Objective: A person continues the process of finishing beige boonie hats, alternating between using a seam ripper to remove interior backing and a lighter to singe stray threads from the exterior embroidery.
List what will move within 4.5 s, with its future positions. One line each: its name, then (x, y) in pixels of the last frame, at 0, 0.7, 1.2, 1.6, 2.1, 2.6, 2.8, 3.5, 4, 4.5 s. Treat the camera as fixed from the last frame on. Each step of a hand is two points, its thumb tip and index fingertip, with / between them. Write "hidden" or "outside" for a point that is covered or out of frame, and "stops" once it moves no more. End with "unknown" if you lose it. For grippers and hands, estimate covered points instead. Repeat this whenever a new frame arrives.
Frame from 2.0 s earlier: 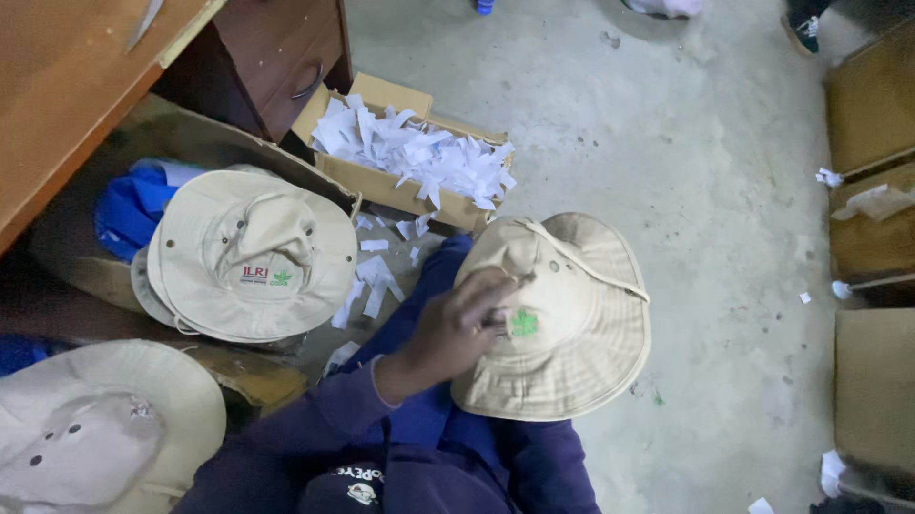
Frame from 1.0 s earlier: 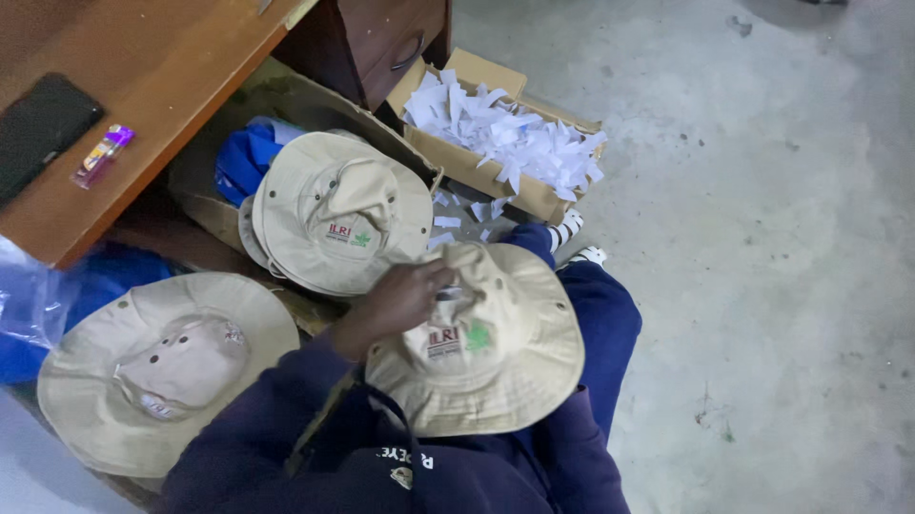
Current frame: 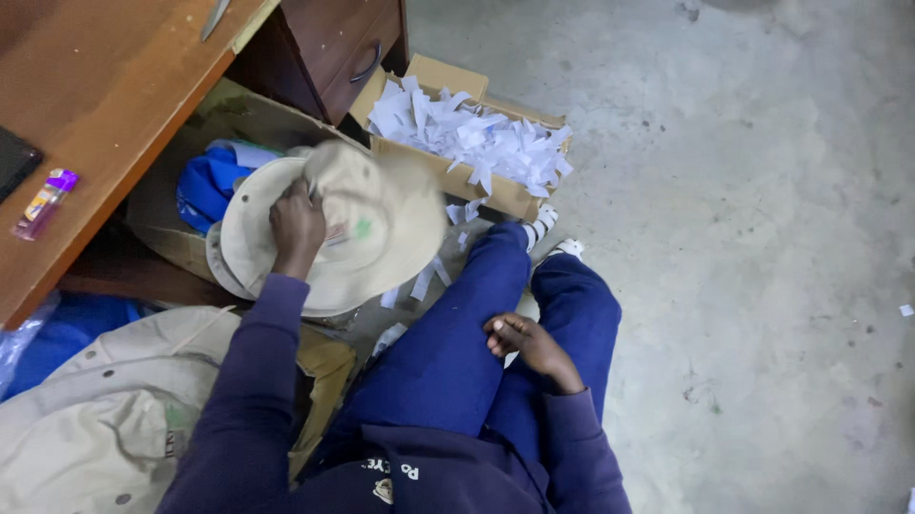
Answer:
beige boonie hat: (357, 226) (596, 299) (583, 292) (590, 294) (605, 306) (567, 290) (566, 294) (562, 293) (564, 292) (552, 294)
small metal thread snips: hidden hidden hidden (479, 287) (531, 328) (508, 324) (499, 303) (504, 308) (501, 294) (503, 306)
left hand: (321, 199)/(315, 195) (528, 277)/(524, 292) (522, 298)/(518, 302) (495, 302)/(497, 277) (554, 348)/(567, 314) (520, 325)/(526, 322) (526, 325)/(522, 327) (533, 324)/(523, 312) (523, 309)/(524, 314) (518, 330)/(500, 342)
right hand: (497, 330)/(485, 335) (621, 346)/(629, 317) (599, 322)/(563, 299) (566, 357)/(573, 325) (580, 367)/(585, 339) (544, 340)/(536, 322) (551, 334)/(533, 315) (542, 339)/(534, 312) (537, 344)/(532, 313) (540, 336)/(528, 317)

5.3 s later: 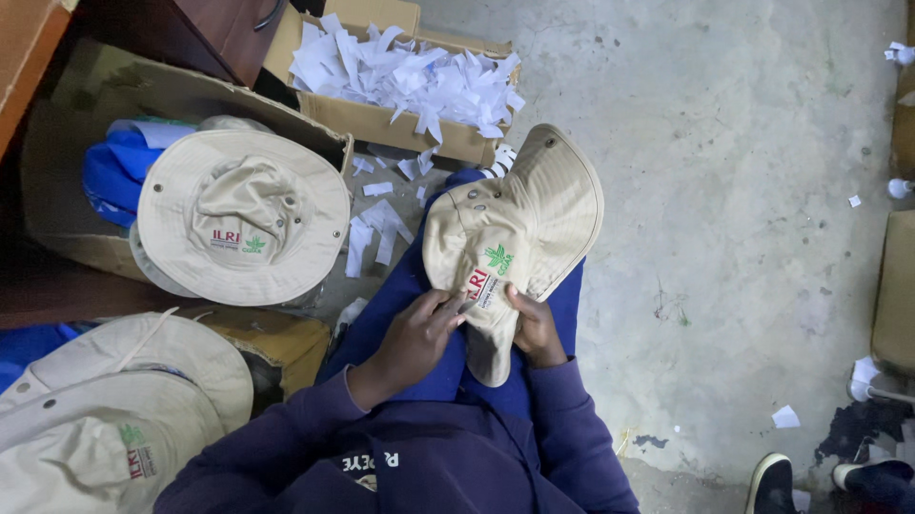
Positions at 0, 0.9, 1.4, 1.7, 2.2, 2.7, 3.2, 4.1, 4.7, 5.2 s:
left hand: (469, 326)/(473, 304) (460, 326)/(464, 315) (466, 320)/(473, 309) (456, 316)/(471, 311) (456, 313)/(469, 308) (466, 313)/(472, 301) stops

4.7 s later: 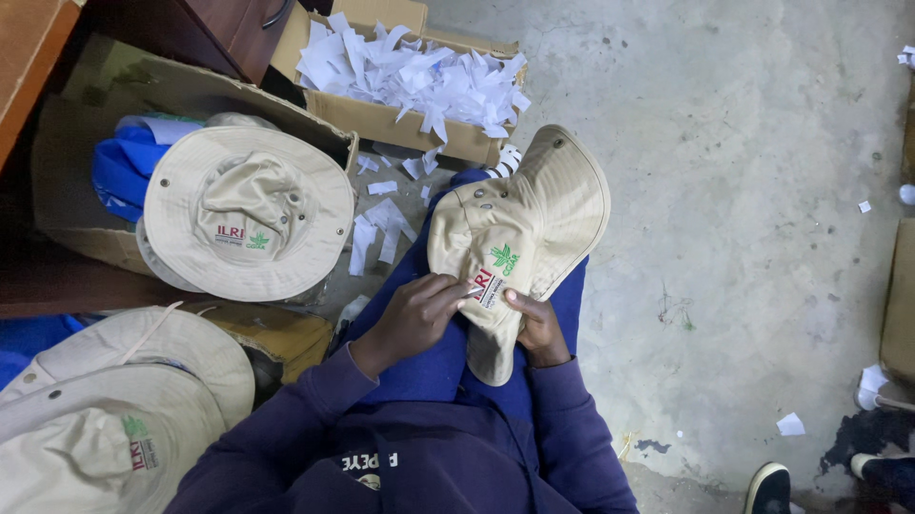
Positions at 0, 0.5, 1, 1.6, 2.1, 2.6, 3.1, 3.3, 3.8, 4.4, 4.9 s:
small metal thread snips: (469, 293) (471, 293) (471, 291) (472, 289) (473, 288) (472, 280) (477, 284) (476, 281) (495, 323) (460, 295) (473, 305)
left hand: (467, 307)/(473, 298) (467, 307)/(475, 297) (465, 305)/(475, 299) (472, 304)/(478, 290) (472, 303)/(475, 292) (468, 293)/(482, 279) (475, 299)/(482, 284) (475, 299)/(482, 284) (493, 318)/(494, 320) (466, 316)/(468, 273) (471, 321)/(480, 310)
right hand: (500, 299)/(492, 271) (502, 302)/(494, 275) (502, 304)/(495, 273) (499, 313)/(497, 277) (497, 313)/(496, 272) (491, 310)/(489, 269) (496, 308)/(492, 274) (515, 290)/(500, 266) (519, 283)/(503, 268) stops

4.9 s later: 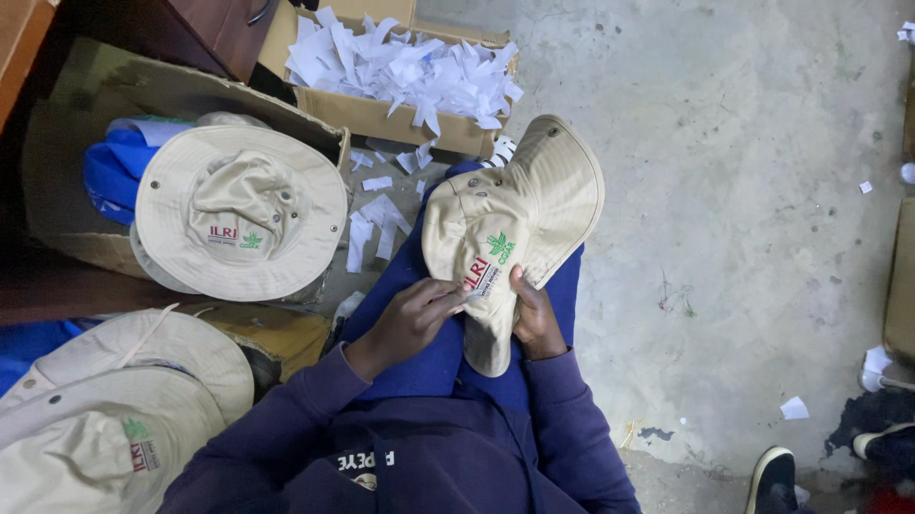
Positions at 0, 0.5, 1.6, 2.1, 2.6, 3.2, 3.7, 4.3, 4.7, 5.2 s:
small metal thread snips: (466, 298) (474, 300) (468, 300) (477, 299) (479, 292) stops
left hand: (465, 314)/(474, 303) (472, 315)/(477, 308) (478, 332)/(490, 306) (475, 317)/(491, 292) (475, 311)/(488, 288) (477, 308)/(484, 292) (476, 307)/(483, 294) (482, 307)/(492, 286) (476, 308)/(486, 292) (476, 306)/(486, 291)

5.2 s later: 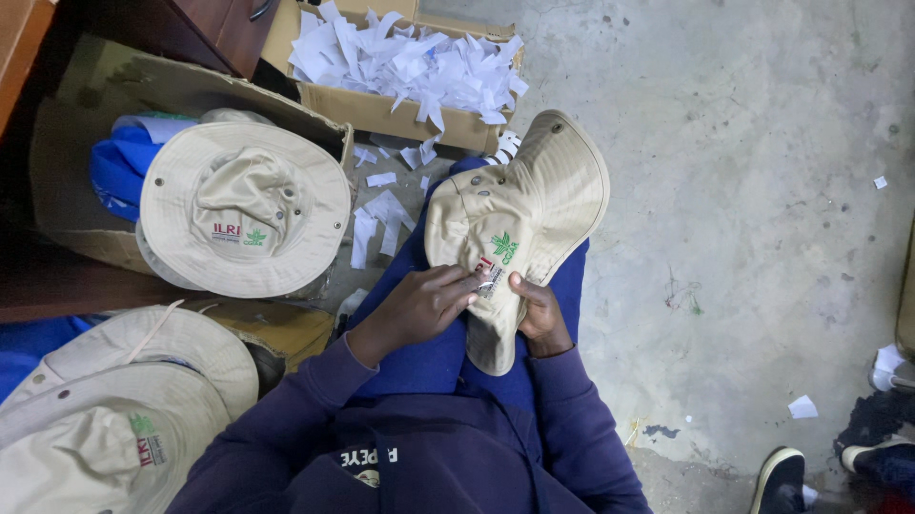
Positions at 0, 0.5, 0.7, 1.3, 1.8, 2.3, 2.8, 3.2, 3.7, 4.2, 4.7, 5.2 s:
small metal thread snips: (482, 284) (480, 283) (481, 284) (484, 286) (485, 286) (479, 282) (479, 283) (481, 283) (479, 265) stops
left hand: (478, 304)/(488, 289) (476, 305)/(487, 286) (479, 304)/(488, 288) (479, 306)/(486, 293) (485, 308)/(495, 292) (478, 300)/(491, 285) (477, 305)/(489, 288) (479, 309)/(488, 290) (482, 283)/(483, 262) stops
right hand: (506, 282)/(492, 260) (504, 283)/(491, 259) (505, 282)/(491, 259) (509, 281)/(493, 263) (508, 281)/(492, 263) (507, 280)/(492, 263) (503, 285)/(491, 260) (505, 288)/(493, 259) (508, 311)/(500, 263) (515, 319)/(501, 262) stops

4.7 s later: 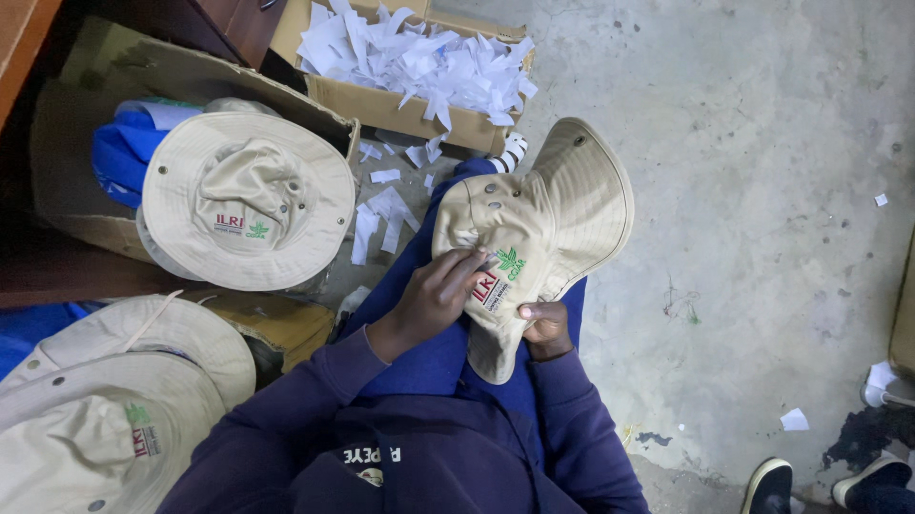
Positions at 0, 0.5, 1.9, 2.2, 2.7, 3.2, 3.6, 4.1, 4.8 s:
small metal thread snips: (483, 266) (483, 268) (487, 273) (492, 283) (499, 280) (490, 276) (495, 278) stops

